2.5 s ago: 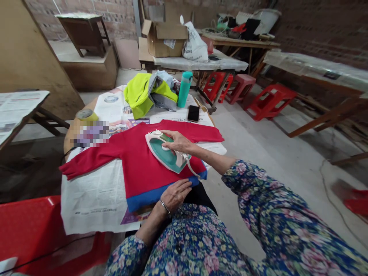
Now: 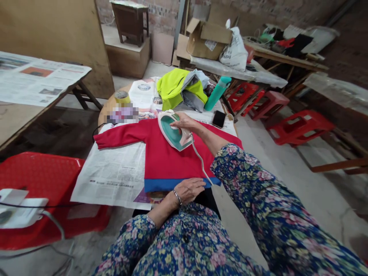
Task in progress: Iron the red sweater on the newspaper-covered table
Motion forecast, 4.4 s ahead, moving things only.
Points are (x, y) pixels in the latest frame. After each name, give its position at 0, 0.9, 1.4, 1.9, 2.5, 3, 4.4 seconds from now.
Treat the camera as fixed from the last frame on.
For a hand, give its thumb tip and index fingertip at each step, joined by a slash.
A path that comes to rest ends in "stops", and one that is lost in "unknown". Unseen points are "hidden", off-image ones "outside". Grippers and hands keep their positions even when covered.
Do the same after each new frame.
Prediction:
green and white iron: (174, 130) (178, 139) (177, 155) (179, 167) (174, 144) (201, 167) (210, 145)
left hand: (198, 190)/(204, 190) (201, 192)/(206, 193) (198, 190)/(204, 189) (200, 196)/(203, 196) (196, 192)/(201, 193) (192, 191)/(198, 195) (193, 182)/(200, 178)
right hand: (169, 126)/(169, 120) (178, 139)/(175, 133) (179, 154)/(180, 150) (181, 165)/(185, 161) (171, 142)/(174, 139) (199, 165)/(204, 161) (205, 135)/(209, 134)

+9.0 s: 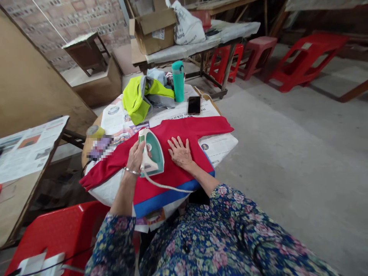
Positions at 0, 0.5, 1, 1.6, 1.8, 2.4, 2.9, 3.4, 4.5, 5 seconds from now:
green and white iron: (150, 153) (145, 162) (137, 160) (154, 164) (157, 152) (153, 153) (145, 161) (144, 159) (152, 160) (155, 150)
left hand: (148, 137)/(145, 146) (143, 149)/(139, 155) (132, 146)/(131, 153) (156, 153)/(153, 162) (161, 141)/(156, 147) (152, 138)/(149, 146) (137, 146)/(138, 155) (139, 144)/(136, 152) (149, 146)/(145, 155) (148, 138)/(146, 146)
right hand: (170, 150)/(166, 142) (169, 150)/(167, 141) (170, 150)/(167, 141) (174, 149)/(171, 140) (176, 149)/(173, 140) (174, 148)/(172, 140) (173, 149)/(172, 140) (170, 147)/(175, 153) stops

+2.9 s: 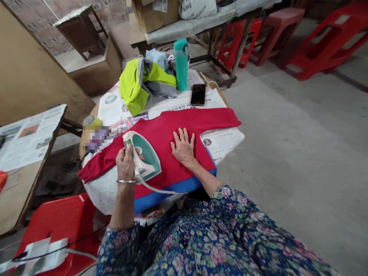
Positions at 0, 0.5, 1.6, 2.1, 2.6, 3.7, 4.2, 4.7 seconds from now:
green and white iron: (141, 156) (141, 154) (149, 155) (153, 144) (154, 139) (148, 148) (138, 166) (145, 151)
left hand: (133, 141)/(134, 150) (135, 137)/(132, 147) (145, 140)/(141, 150) (146, 131)/(142, 140) (153, 125)/(148, 132) (149, 133)/(143, 139) (136, 156)/(133, 160) (146, 141)/(142, 145)
right hand: (172, 142)/(172, 133) (169, 141)/(175, 147) (171, 143)/(175, 147) (172, 144)/(175, 148) (172, 144)/(175, 147) stops

